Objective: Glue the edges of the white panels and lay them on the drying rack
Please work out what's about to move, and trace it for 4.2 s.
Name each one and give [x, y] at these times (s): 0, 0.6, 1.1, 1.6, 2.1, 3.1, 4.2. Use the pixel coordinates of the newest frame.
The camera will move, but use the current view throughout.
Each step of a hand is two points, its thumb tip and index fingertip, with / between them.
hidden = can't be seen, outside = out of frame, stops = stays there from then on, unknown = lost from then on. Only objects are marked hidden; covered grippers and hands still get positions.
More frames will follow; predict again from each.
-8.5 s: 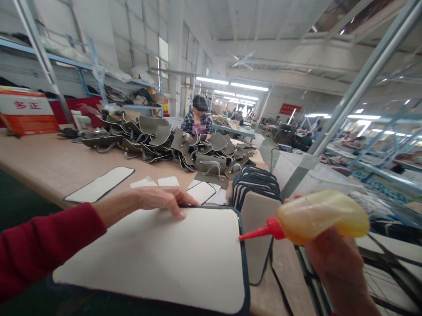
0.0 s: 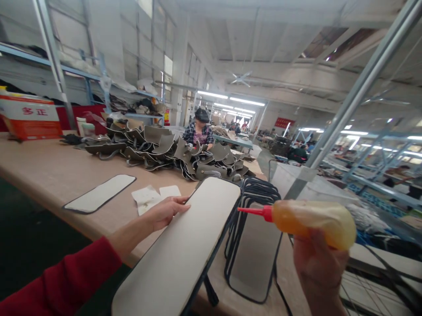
yellow glue bottle with red nozzle: [310, 220] [303, 256] [366, 240] [312, 234] [260, 224] [279, 259] [285, 223]
white panel with dark edging: [181, 250] [186, 244] [189, 247] [186, 259] [194, 251] [189, 239] [212, 249]
left hand: [197, 208]/[199, 200] [198, 207]/[198, 199] [195, 217]/[197, 204] [198, 217]/[197, 205] [197, 209]/[198, 200] [190, 204]/[191, 197] [224, 207]/[221, 195]
right hand: [310, 221]/[322, 209] [304, 263]/[301, 236] [371, 238]/[371, 220] [315, 232]/[317, 217] [260, 231]/[272, 216] [283, 264]/[282, 241] [285, 230]/[298, 218]

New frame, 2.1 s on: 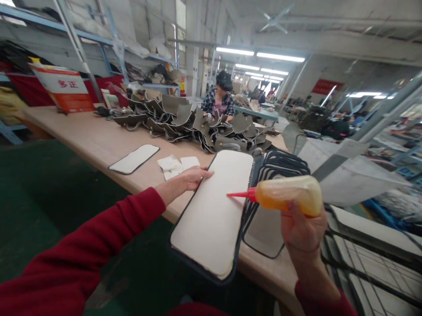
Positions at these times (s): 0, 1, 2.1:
yellow glue bottle with red nozzle: [287, 194] [305, 226] [318, 195]
white panel with dark edging: [214, 211] [210, 201] [232, 210]
left hand: [218, 176]/[218, 168] [210, 172]/[211, 165] [247, 175]/[242, 164]
right hand: [287, 200]/[301, 187] [311, 232]/[311, 212] [318, 201]/[337, 192]

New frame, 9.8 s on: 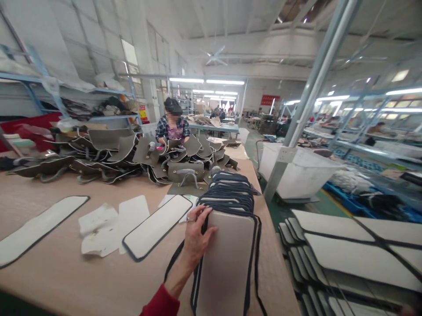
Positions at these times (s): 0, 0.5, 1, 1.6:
white panel with dark edging: [226, 263] [231, 279] outside outside
left hand: [212, 223]/[211, 209] [217, 250]/[211, 229] [271, 289]/[276, 275] unknown

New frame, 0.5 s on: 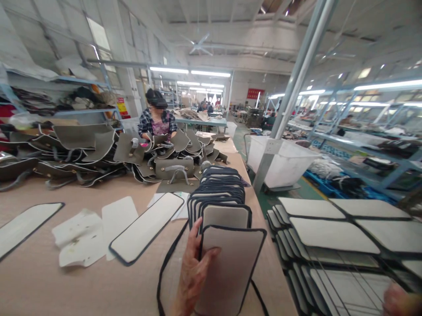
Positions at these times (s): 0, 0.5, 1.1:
white panel with dark edging: [228, 270] outside outside
left hand: [212, 245]/[205, 225] [266, 276]/[270, 261] unknown

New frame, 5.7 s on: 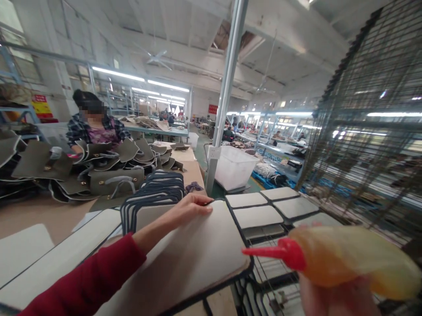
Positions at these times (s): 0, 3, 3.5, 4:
left hand: [215, 212]/[219, 210] [205, 206]/[209, 203] stops

